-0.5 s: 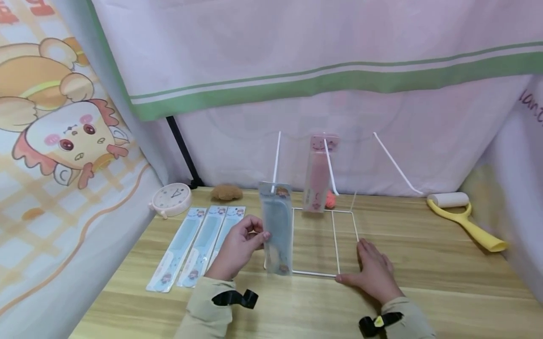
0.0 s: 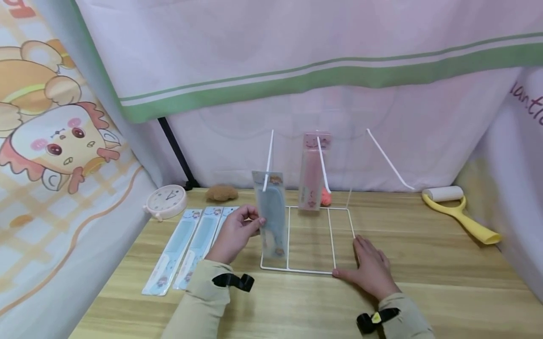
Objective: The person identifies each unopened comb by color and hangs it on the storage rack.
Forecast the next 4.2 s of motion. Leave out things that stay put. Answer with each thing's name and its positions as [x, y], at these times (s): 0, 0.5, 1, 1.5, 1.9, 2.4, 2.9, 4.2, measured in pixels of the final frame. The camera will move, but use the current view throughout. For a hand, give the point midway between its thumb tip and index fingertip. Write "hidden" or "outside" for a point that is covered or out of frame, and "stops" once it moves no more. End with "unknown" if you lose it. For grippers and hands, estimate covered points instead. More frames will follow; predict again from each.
packaged blue comb: [271, 216] [273, 204] [273, 193] [274, 186] [273, 180] [272, 173] [273, 168] [273, 168]
packaged blue comb: [222, 224] hidden hidden hidden hidden hidden hidden [233, 247]
left hand: [259, 218] [259, 207] [261, 196] [261, 188] [260, 182] [259, 181] [256, 193] [235, 223]

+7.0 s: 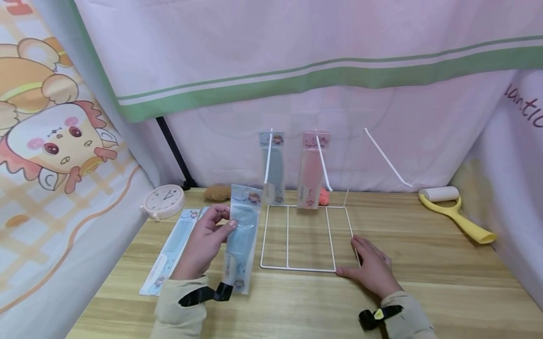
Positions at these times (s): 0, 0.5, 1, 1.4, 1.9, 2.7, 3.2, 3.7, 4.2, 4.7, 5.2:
packaged blue comb: [243, 239] [248, 235] [258, 235] [260, 234] [264, 225] [268, 205] [269, 195] [269, 184] [270, 181] [272, 170] [272, 170]
left hand: [230, 216] [235, 215] [245, 212] [248, 209] [252, 199] [256, 184] [256, 175] [257, 165] [258, 160] [252, 169] [245, 184]

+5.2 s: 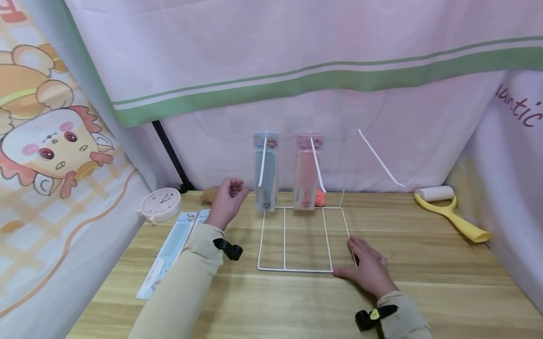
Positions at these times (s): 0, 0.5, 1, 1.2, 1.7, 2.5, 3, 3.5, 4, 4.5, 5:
packaged blue comb: [199, 220] [202, 234] [205, 246] [207, 246] [205, 251] [212, 251] [218, 239] [224, 236] [230, 232] [246, 234] [257, 234]
left hand: [241, 186] [224, 204] [211, 219] [210, 221] [209, 227] [210, 221] [214, 209] [216, 207] [219, 210] [233, 215] [245, 211]

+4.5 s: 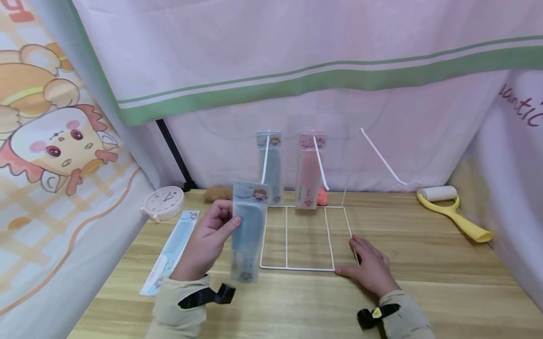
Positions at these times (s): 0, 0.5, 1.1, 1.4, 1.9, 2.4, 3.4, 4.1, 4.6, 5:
packaged blue comb: [249, 232] [259, 231] [263, 225] [264, 219] [268, 211] [268, 201] [270, 186] [271, 184] [272, 175] [271, 170]
left hand: [236, 212] [248, 209] [251, 207] [252, 204] [256, 196] [255, 187] [256, 172] [258, 163] [259, 164] [254, 175]

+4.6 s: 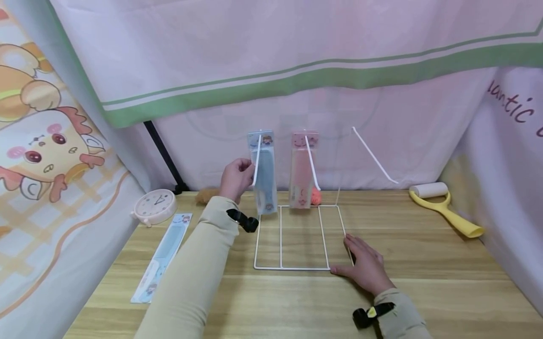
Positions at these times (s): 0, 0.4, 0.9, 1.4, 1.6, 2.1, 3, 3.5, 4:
packaged blue comb: [162, 257] [162, 257] [162, 257] [162, 257] [162, 257] [159, 257] [168, 250] [179, 245] [190, 241]
left hand: [251, 165] [247, 176] [236, 200] [211, 212] [203, 217] [180, 223] [169, 231] [172, 224] [180, 221]

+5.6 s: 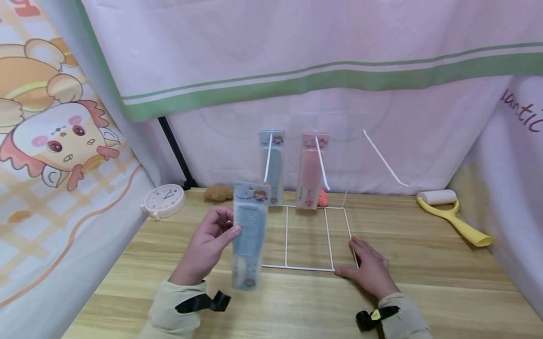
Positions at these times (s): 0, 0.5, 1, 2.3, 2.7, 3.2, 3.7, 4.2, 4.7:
packaged blue comb: [249, 235] [258, 230] [262, 229] [272, 214] [273, 207] [272, 196] [272, 187] [271, 182] hidden
left hand: [233, 222] [243, 216] [247, 215] [259, 203] [259, 196] [259, 186] [257, 177] [257, 171] unknown

